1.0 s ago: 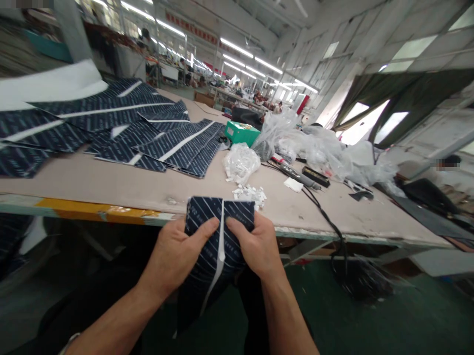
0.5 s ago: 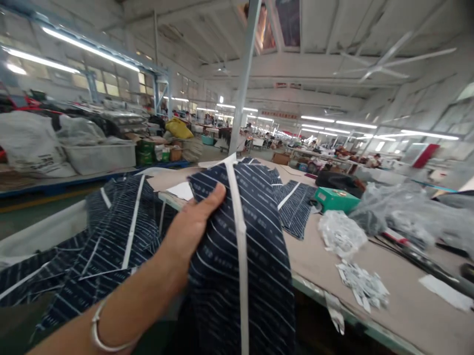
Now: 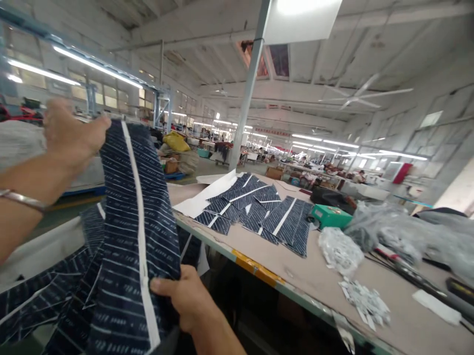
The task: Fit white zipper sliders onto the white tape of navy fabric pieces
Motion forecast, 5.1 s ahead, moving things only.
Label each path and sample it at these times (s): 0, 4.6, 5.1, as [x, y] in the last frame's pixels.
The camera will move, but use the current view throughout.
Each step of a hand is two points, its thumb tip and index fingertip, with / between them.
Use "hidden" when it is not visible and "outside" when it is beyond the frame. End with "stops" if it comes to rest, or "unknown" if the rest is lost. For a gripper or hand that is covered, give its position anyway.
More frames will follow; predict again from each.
navy patterned fabric piece with white zipper tape: [283, 217] outside outside
left hand: [114, 117]/[94, 116] outside outside
right hand: [141, 288]/[151, 285] [381, 354]/[359, 340] outside

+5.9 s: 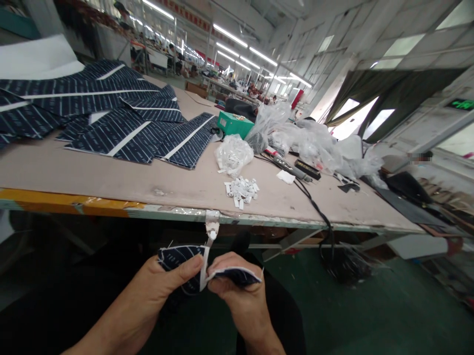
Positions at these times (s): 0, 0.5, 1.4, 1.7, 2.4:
navy patterned fabric piece with white zipper tape: [197, 276] [187, 276] [193, 270] [195, 269] [199, 265]
left hand: [205, 254]/[202, 267] [209, 239]/[212, 256] [213, 240]/[210, 256] [214, 239]/[210, 251] [212, 233]/[208, 247]
right hand: [205, 280]/[209, 278] [220, 245]/[219, 268] [217, 238]/[217, 252] [218, 241]/[217, 257] [216, 232]/[213, 240]

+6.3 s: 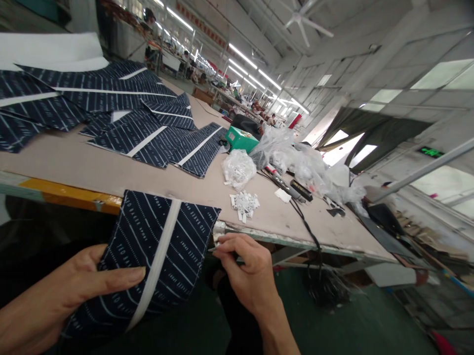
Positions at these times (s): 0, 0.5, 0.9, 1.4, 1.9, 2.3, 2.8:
navy patterned fabric piece with white zipper tape: hidden [206, 310] [193, 304] [197, 294] [198, 305] [201, 299] [199, 299]
right hand: [221, 251]/[214, 256] [222, 277]/[224, 268] [216, 298]/[207, 299] [219, 281]/[217, 286] [229, 256]/[229, 278] [227, 255]/[229, 271] [226, 254]/[226, 271]

